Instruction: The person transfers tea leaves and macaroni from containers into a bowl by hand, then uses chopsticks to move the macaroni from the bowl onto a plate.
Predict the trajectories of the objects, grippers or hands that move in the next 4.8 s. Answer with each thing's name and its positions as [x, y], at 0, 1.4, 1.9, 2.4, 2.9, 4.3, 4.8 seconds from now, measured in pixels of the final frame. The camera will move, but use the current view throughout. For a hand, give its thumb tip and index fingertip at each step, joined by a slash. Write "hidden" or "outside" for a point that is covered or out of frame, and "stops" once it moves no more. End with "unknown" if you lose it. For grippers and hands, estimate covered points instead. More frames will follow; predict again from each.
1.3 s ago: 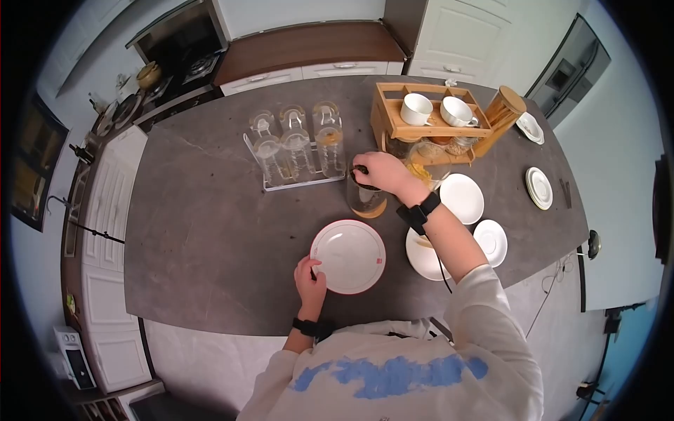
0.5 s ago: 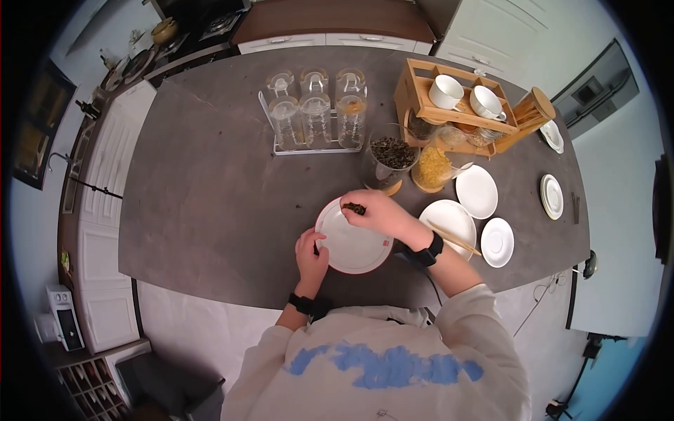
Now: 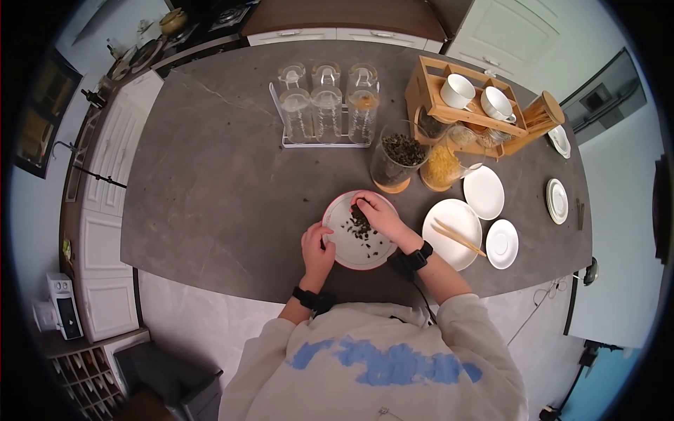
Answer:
handful of dark tea leaves: hidden hidden hidden [394, 145] [399, 137] [360, 209] hidden
right hand: [357, 201]/[352, 202] [377, 159]/[389, 144] [377, 155]/[391, 151] [381, 144]/[388, 146] [388, 135]/[393, 136] [352, 212]/[348, 213] [370, 188]/[359, 186]

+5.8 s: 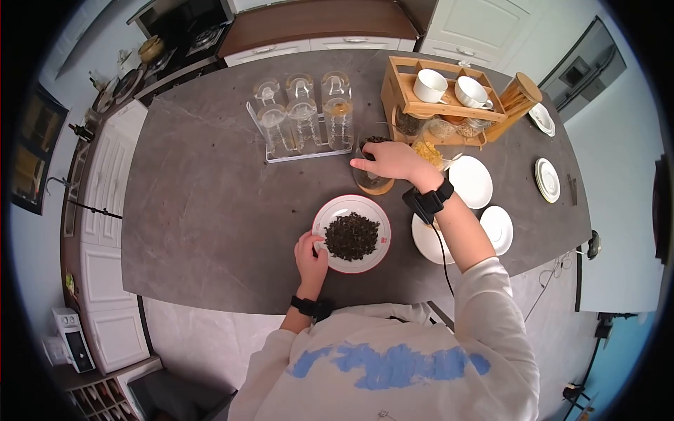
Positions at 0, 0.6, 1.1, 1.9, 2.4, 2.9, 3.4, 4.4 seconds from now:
handful of dark tea leaves: hidden [372, 145] [375, 141] [346, 196] hidden hidden hidden hidden
right hand: [353, 163]/[369, 158] [360, 147]/[370, 151] [365, 140]/[373, 141] [336, 201]/[337, 194] [349, 218]/[341, 217] [410, 150]/[403, 148] [418, 148]/[420, 144] [425, 144]/[427, 148]

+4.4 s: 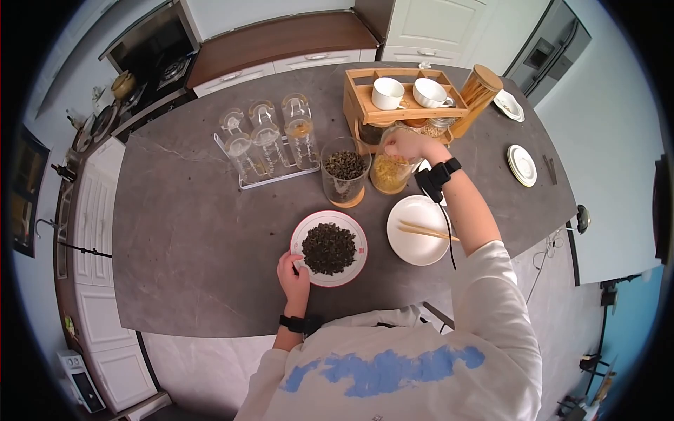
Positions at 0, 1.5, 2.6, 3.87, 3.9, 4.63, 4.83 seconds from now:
handful of yellow macaroni: [393, 156] [331, 257] [331, 257] [331, 257] [331, 257] hidden hidden
handful of yellow macaroni: hidden hidden [389, 170] [394, 148] [392, 149] [330, 243] [332, 251]
right hand: [387, 151]/[390, 155] [332, 228]/[322, 228] [384, 169]/[384, 170] [391, 153]/[390, 155] [390, 154]/[388, 156] [325, 238]/[321, 236] [331, 233]/[322, 231]

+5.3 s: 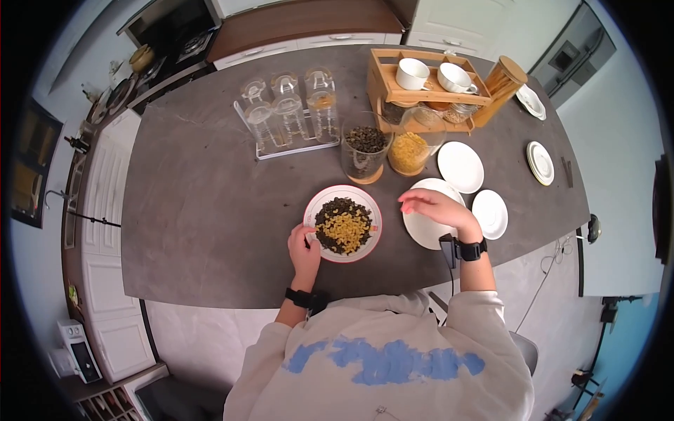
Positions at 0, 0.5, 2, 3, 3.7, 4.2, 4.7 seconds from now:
wooden tongs: hidden [443, 213] [472, 222] [470, 221] stops
clear drinking glass: [324, 117] [324, 117] [324, 117] [332, 110] [261, 153] [311, 167] [310, 168]
left hand: [313, 240]/[312, 231] [309, 239]/[310, 233] [309, 136]/[299, 121] [336, 99]/[316, 74] [240, 174]/[270, 169] [298, 185]/[319, 177] [325, 189]/[314, 162]
right hand: [413, 205]/[402, 202] [455, 220]/[455, 209] [469, 233]/[471, 226] stops

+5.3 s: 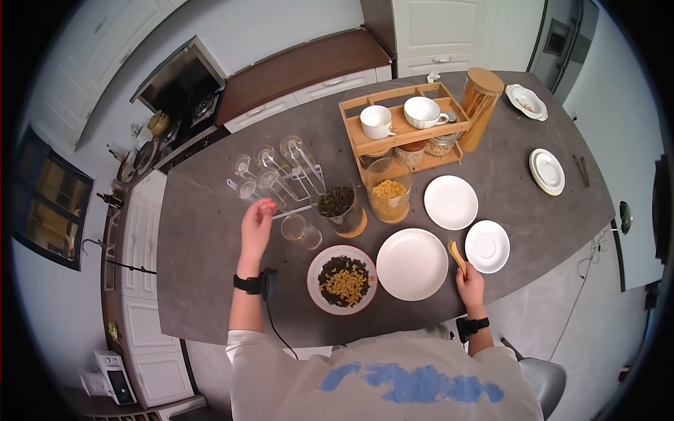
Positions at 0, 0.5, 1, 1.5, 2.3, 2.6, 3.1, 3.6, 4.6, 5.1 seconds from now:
handful of dark tea leaves: hidden hidden [349, 197] [350, 200] [352, 201] [346, 194] [295, 202] [283, 217] [284, 216] hidden
left hand: [273, 211]/[273, 201] [352, 207]/[346, 188] [355, 210]/[345, 192] [353, 213]/[347, 195] [352, 209]/[349, 198] [348, 198]/[345, 193] [302, 194]/[306, 194] [286, 207]/[289, 206] [284, 216]/[286, 212] [283, 209]/[287, 209]

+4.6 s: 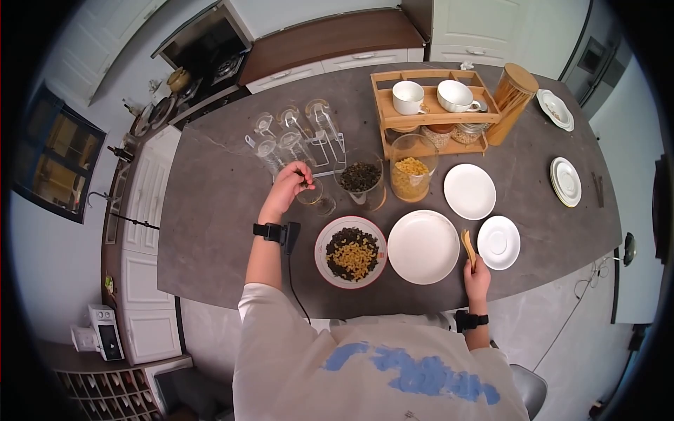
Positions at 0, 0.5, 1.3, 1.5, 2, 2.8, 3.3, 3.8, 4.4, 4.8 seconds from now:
handful of yellow macaroni: hidden hidden hidden hidden hidden hidden [412, 179] [426, 153] [427, 154] [477, 167]
left hand: [302, 178]/[305, 174] [302, 171]/[306, 171] [303, 184]/[308, 181] [307, 186]/[312, 184] [351, 178]/[353, 166] [420, 179]/[415, 175] [417, 183]/[411, 181] [431, 155]/[420, 155] [436, 153]/[419, 158] [488, 160]/[481, 173]

